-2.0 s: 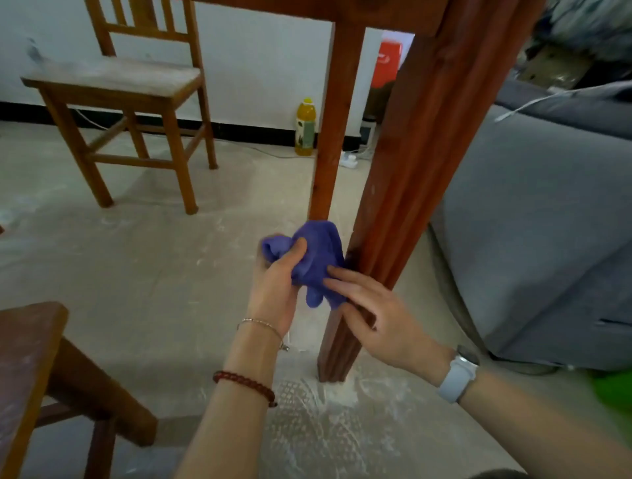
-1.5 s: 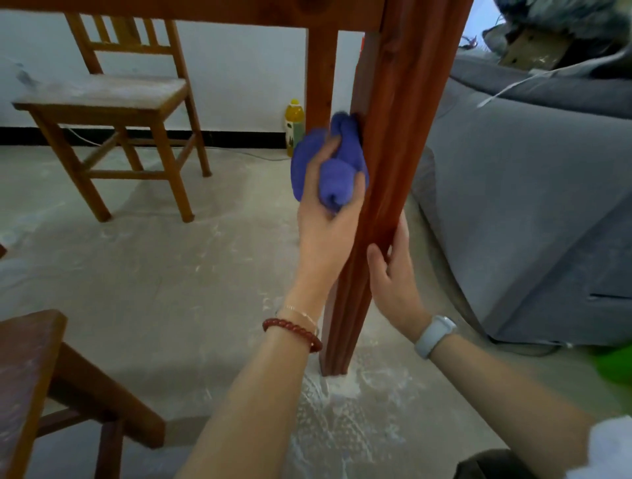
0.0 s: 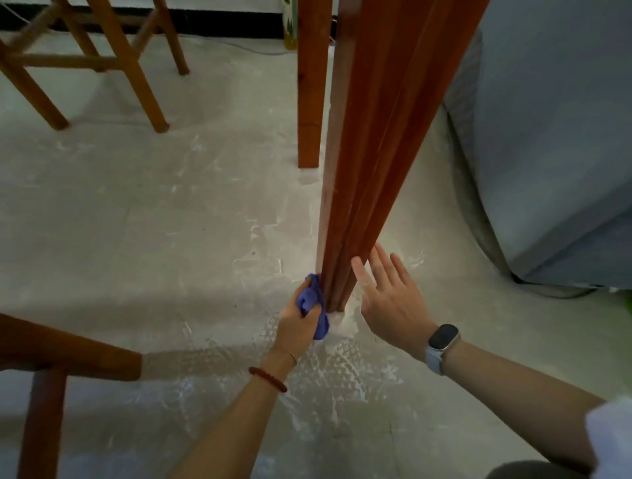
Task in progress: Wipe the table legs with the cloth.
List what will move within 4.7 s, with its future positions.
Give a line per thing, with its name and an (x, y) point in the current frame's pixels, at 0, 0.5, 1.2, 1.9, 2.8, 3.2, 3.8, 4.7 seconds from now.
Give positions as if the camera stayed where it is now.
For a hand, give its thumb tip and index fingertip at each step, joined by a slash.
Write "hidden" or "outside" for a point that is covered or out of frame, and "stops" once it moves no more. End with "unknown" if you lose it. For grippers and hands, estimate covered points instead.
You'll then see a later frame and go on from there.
purple cleaning cloth: (314, 305) (322, 306) (573, 338) hidden outside outside outside outside
left hand: (325, 299)/(311, 275) (331, 304)/(316, 294) (567, 306)/(569, 294) unknown
right hand: (371, 296)/(358, 256) (398, 306)/(383, 265) (583, 317)/(560, 282) unknown

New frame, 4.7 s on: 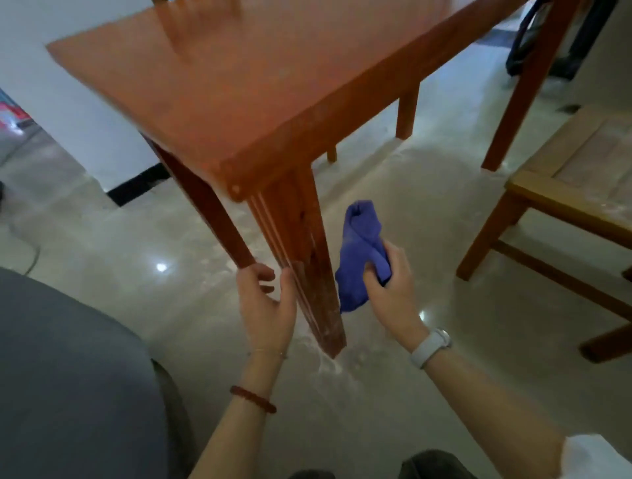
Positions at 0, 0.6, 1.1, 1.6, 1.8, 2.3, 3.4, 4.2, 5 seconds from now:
purple cleaning cloth: (359, 254) (295, 210) (320, 232) (336, 351) (340, 323) (347, 361) (342, 375) (328, 362) (288, 299)
left hand: (291, 266)/(277, 268) (252, 238)/(267, 229) (267, 262)/(271, 241) (303, 308)/(294, 286) (313, 310)/(295, 285) (314, 307)/(297, 288) (313, 305)/(296, 287) (329, 345)/(319, 333) (291, 321)/(290, 301)
right hand: (362, 263)/(366, 242) (302, 232)/(305, 205) (319, 244)/(329, 225) (344, 349)/(335, 340) (346, 326)/(347, 314) (347, 354)/(345, 341) (340, 357)/(343, 352) (348, 327)/(347, 327) (314, 306)/(321, 272)

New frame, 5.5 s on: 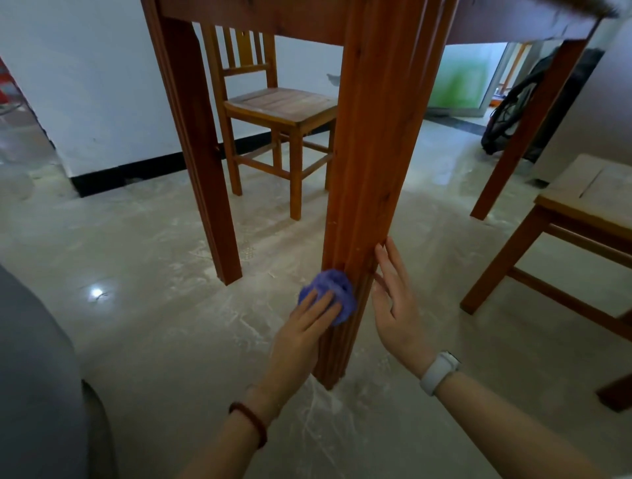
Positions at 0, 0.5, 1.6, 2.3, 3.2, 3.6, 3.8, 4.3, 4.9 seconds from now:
purple cleaning cloth: (329, 294) (325, 329) (317, 404) (314, 396) (367, 392) (354, 390) (383, 348) (447, 255) (407, 208)
left hand: (323, 323)/(336, 296) (328, 355)/(333, 331) (313, 386)/(324, 367) (309, 380)/(315, 363) (340, 374)/(339, 361) (330, 351)/(310, 335) (338, 350)/(320, 339) (408, 225)/(365, 210) (393, 204)/(357, 184)
right hand: (374, 279)/(379, 243) (357, 320)/(362, 289) (351, 346)/(356, 318) (357, 357)/(361, 331) (376, 371)/(379, 356) (361, 364)/(364, 349) (388, 334)/(388, 321) (451, 232)/(442, 218) (408, 193)/(407, 168)

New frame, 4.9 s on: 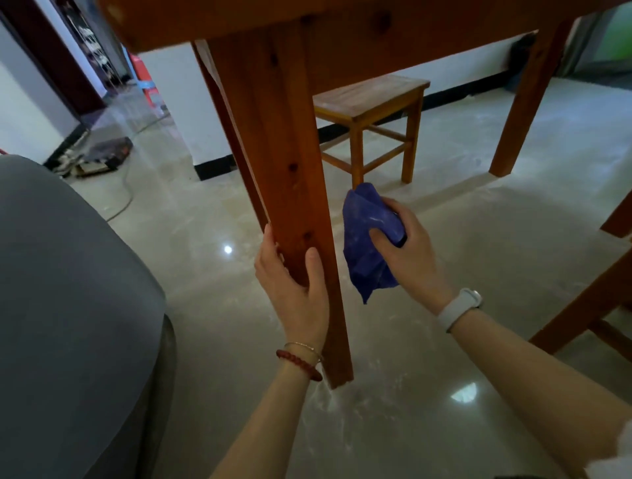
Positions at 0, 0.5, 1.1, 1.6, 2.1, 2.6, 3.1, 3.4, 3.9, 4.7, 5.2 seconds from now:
purple cleaning cloth: (369, 240) (346, 134) (355, 205) (369, 334) (366, 376) (312, 188) (339, 281) (372, 333) outside hidden hidden
left hand: (312, 244)/(274, 223) (304, 231)/(270, 219) (300, 253)/(273, 235) (310, 303)/(291, 293) (309, 315)/(293, 309) (305, 279)/(283, 271) (303, 290)/(278, 281) (314, 301)/(287, 292) (495, 261)/(459, 243) unknown
right hand: (369, 224)/(378, 196) (351, 143)/(363, 119) (355, 213)/(362, 185) (360, 314)/(351, 295) (358, 355)/(350, 346) (330, 195)/(303, 183) (344, 269)/(330, 259) (368, 307)/(360, 300) outside unknown

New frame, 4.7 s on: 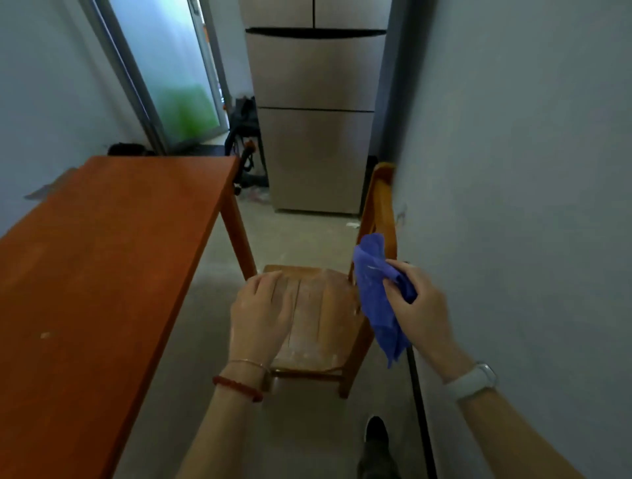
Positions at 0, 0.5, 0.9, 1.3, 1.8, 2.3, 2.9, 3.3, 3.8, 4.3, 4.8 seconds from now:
purple cleaning cloth: (380, 294) (382, 133) (332, 146) (296, 164) (296, 171) (327, 142) (297, 160) (248, 185) (233, 188) (244, 208) (249, 237)
left hand: (290, 294)/(283, 272) (303, 140)/(293, 124) (270, 156)/(256, 146) (247, 187)/(227, 181) (260, 181)/(242, 177) (311, 143)/(300, 144) (281, 170)/(274, 172) (241, 199)/(231, 200) (229, 212)/(227, 207) (236, 216)/(233, 213) (235, 230)/(234, 225)
right hand: (383, 280)/(382, 262) (382, 119)/(379, 107) (325, 132)/(317, 128) (285, 154)/(276, 154) (284, 161)/(275, 162) (319, 135)/(315, 137) (296, 157)/(288, 155) (256, 188)/(247, 182) (235, 194)/(233, 187) (247, 209)/(243, 205) (252, 239)/(248, 241)

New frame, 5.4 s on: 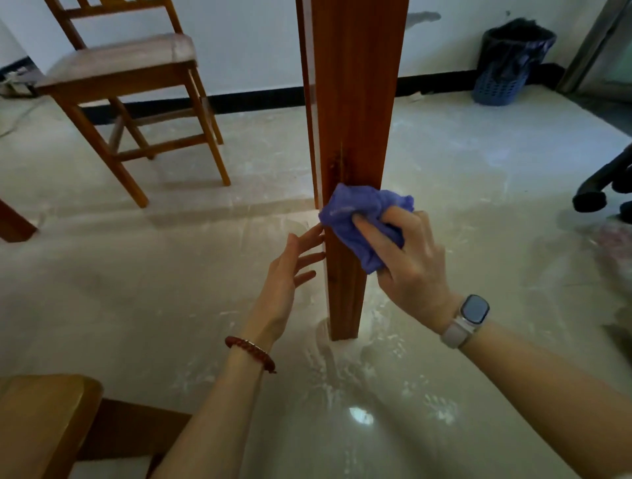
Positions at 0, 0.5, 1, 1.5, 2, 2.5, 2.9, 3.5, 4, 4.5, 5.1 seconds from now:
purple cleaning cloth: (362, 219) (362, 330) (340, 334) (326, 330) (317, 311) (264, 92) (317, 279) (319, 365) (417, 318) (506, 113) (400, 214)
left hand: (295, 229)/(327, 224) (303, 257)/(325, 250) (304, 302)/(298, 292) (294, 319)/(289, 298) (321, 318)/(299, 268) (259, 64)/(217, 24) (312, 251)/(312, 240) (319, 332)/(321, 320) (414, 282)/(403, 271) (375, 102)/(332, 89) (360, 40)/outside
right hand: (369, 231)/(363, 207) (356, 351)/(338, 332) (333, 325)/(328, 300) (350, 294)/(339, 291) (304, 273)/(305, 277) (360, 175)/(391, 116) (373, 230)/(375, 194) (390, 291)/(387, 260) (419, 293)/(429, 248) (486, 94)/(528, 27) (398, 176)/(398, 152)

